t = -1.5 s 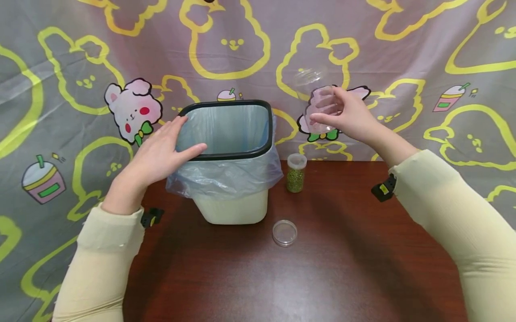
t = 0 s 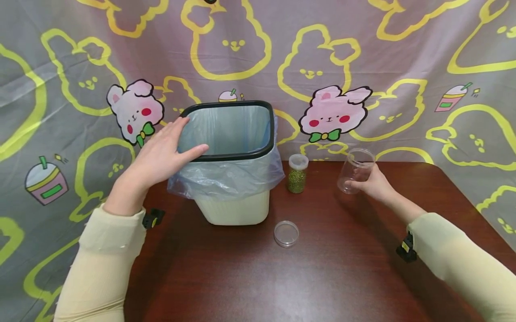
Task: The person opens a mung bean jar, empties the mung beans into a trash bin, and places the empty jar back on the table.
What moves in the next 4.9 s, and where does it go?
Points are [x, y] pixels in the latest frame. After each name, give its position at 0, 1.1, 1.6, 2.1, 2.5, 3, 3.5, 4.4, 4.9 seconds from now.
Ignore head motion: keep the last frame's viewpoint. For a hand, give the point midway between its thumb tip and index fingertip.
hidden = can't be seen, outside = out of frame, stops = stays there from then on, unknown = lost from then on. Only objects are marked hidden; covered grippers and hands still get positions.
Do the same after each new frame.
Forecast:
empty clear plastic jar: [355, 172] [352, 184] [351, 184] [344, 186] stops
right hand: [351, 175] [350, 188] [357, 174] [355, 150] [332, 149] [305, 157] [301, 166] [295, 177] [297, 175]

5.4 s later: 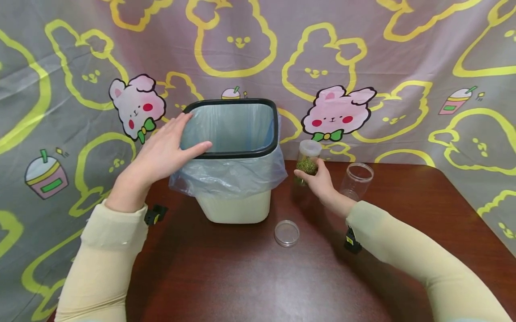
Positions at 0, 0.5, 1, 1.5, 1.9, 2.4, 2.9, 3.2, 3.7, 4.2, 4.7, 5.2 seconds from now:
mung bean jar: [306, 164] [317, 161] [340, 162] [359, 151] [359, 160] [358, 172] [355, 181] [353, 183] [355, 183] [353, 183] stops
frosted mung bean jar lid: [310, 148] [321, 141] [337, 140] [353, 126] [346, 141] [340, 157] [332, 168] [328, 172] [328, 173] [326, 172] stops
right hand: [304, 165] [312, 164] [334, 164] [353, 155] [354, 169] [353, 182] [350, 190] [348, 192] [350, 190] [348, 190] stops

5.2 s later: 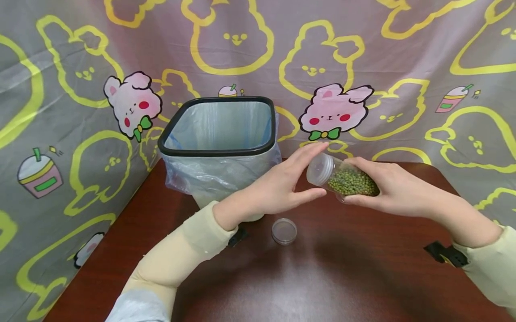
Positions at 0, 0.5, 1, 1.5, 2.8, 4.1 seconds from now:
left hand: [327, 169] [325, 175] [325, 174] [324, 174] [322, 178] [322, 179]

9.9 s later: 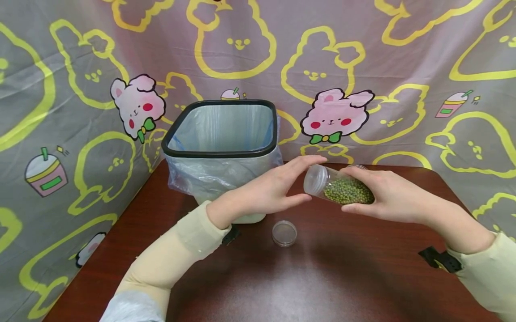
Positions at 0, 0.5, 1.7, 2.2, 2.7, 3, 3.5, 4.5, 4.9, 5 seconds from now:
frosted mung bean jar lid: [315, 180] [315, 180] [294, 224] [281, 260] [281, 258] [280, 255] [279, 254] [279, 251] stops
left hand: [319, 180] [320, 180] [299, 225] [285, 263] [283, 261] [282, 257] [281, 256] [279, 248] [281, 230] [280, 224]

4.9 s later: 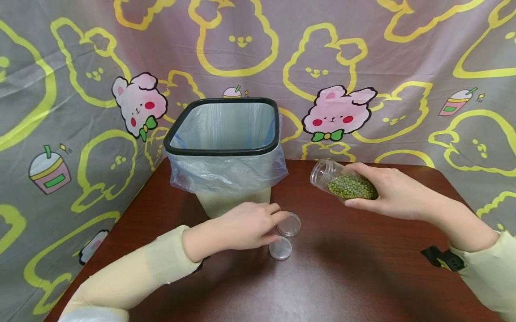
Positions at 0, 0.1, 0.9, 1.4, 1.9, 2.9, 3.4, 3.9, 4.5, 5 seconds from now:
mung bean jar: [344, 182] [344, 182] [342, 180] [340, 179] [338, 177] [316, 126] [298, 104] [273, 88] [251, 86] hidden
left hand: [283, 228] [282, 223] [230, 136] [208, 124] [208, 127] unknown
right hand: [342, 189] [342, 189] [341, 188] [339, 186] [337, 185] [317, 135] [301, 110] [277, 92] [256, 87] unknown

